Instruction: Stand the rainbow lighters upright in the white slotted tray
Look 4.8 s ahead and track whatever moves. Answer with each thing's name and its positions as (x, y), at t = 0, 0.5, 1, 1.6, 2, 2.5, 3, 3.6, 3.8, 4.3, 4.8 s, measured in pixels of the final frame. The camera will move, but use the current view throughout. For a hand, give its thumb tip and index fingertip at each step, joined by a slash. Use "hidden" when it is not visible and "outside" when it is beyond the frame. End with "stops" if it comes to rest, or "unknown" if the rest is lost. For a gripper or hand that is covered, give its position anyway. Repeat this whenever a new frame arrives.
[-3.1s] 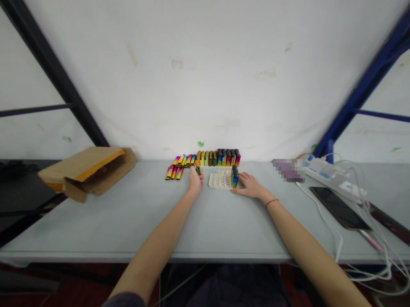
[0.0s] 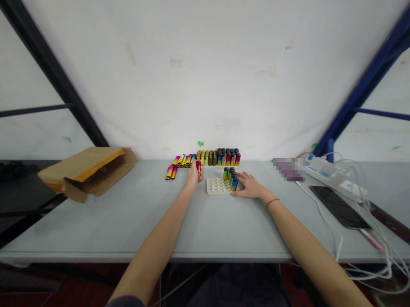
red rainbow lighter: (199, 170) (198, 170) (199, 171) (200, 169) (222, 173) (223, 175) stops
red rainbow lighter: (170, 171) (170, 171) (170, 171) (170, 171) (170, 171) (170, 171) (170, 171) (170, 171) (170, 171) (170, 165) (193, 166)
left hand: (195, 157)/(202, 166) (194, 163)/(199, 172) (193, 161)/(200, 171) (197, 160)/(203, 168) (225, 173)/(225, 170) (224, 176)/(225, 170) (224, 176)/(227, 172) (220, 172)/(221, 165) (189, 166)/(188, 161) (175, 162)/(175, 164) (196, 157)/(196, 162)

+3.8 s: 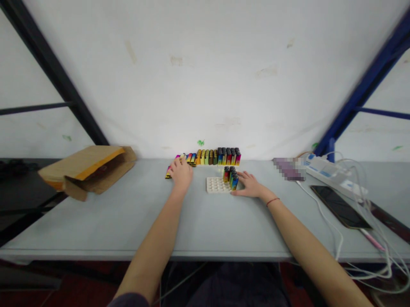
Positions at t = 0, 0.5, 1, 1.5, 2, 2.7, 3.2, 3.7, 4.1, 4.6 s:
red rainbow lighter: (168, 172) (170, 164) (193, 165) (195, 169) (195, 169) (196, 170) (222, 173) (225, 176) stops
left hand: (189, 165)/(188, 160) (175, 161)/(176, 163) (196, 156)/(196, 161) (192, 157)/(197, 168) (194, 165)/(197, 169) (193, 162)/(198, 169) (226, 173)/(227, 171) (228, 177)/(228, 171) (219, 168)/(222, 167) (180, 170)/(178, 170)

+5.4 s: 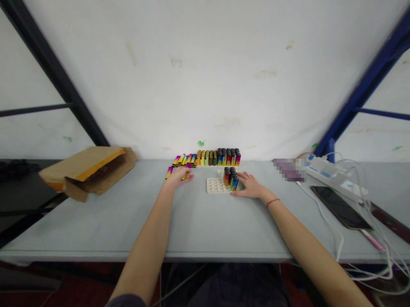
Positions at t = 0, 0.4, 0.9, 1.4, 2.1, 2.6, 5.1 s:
magenta rainbow lighter: (189, 171) (196, 172) (199, 171) (198, 171) (197, 170) (221, 171) (227, 180)

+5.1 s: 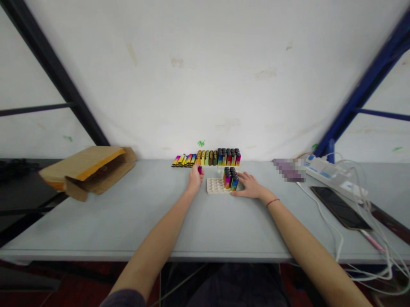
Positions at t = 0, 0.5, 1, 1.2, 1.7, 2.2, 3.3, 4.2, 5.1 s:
magenta rainbow lighter: hidden (200, 171) (200, 170) (200, 170) (224, 176) (227, 178) (230, 181) stops
gold rainbow lighter: hidden hidden (174, 161) (174, 161) (174, 161) (174, 161) (178, 158) (180, 157) (202, 176)

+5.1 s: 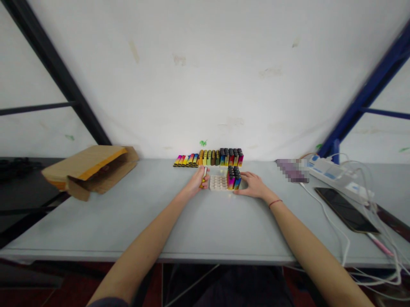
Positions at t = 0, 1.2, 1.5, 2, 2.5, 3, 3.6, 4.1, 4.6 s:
gold rainbow lighter: (204, 177) (204, 171) (204, 171) (219, 170) (225, 172) stops
left hand: (205, 162)/(209, 171) (203, 163)/(205, 174) (202, 162)/(206, 173) (221, 169)/(223, 166) (224, 172)/(227, 166) (223, 172)/(229, 167) (194, 164)/(196, 157) (189, 155)/(192, 155) (200, 158)/(195, 157)

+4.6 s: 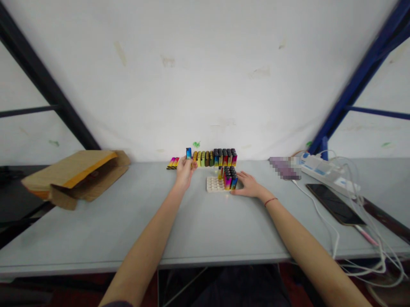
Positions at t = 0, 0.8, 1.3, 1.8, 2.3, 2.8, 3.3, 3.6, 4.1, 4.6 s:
blue rainbow lighter: (189, 154) (201, 173) (197, 173) (198, 174) (208, 171) (220, 175) stops
left hand: (193, 160)/(189, 159) (196, 163)/(202, 175) (194, 169)/(198, 175) (194, 167)/(199, 175) (212, 168)/(213, 166) (223, 178)/(223, 171) (223, 175)/(222, 171) (207, 165)/(209, 161) (191, 160)/(185, 163) unknown

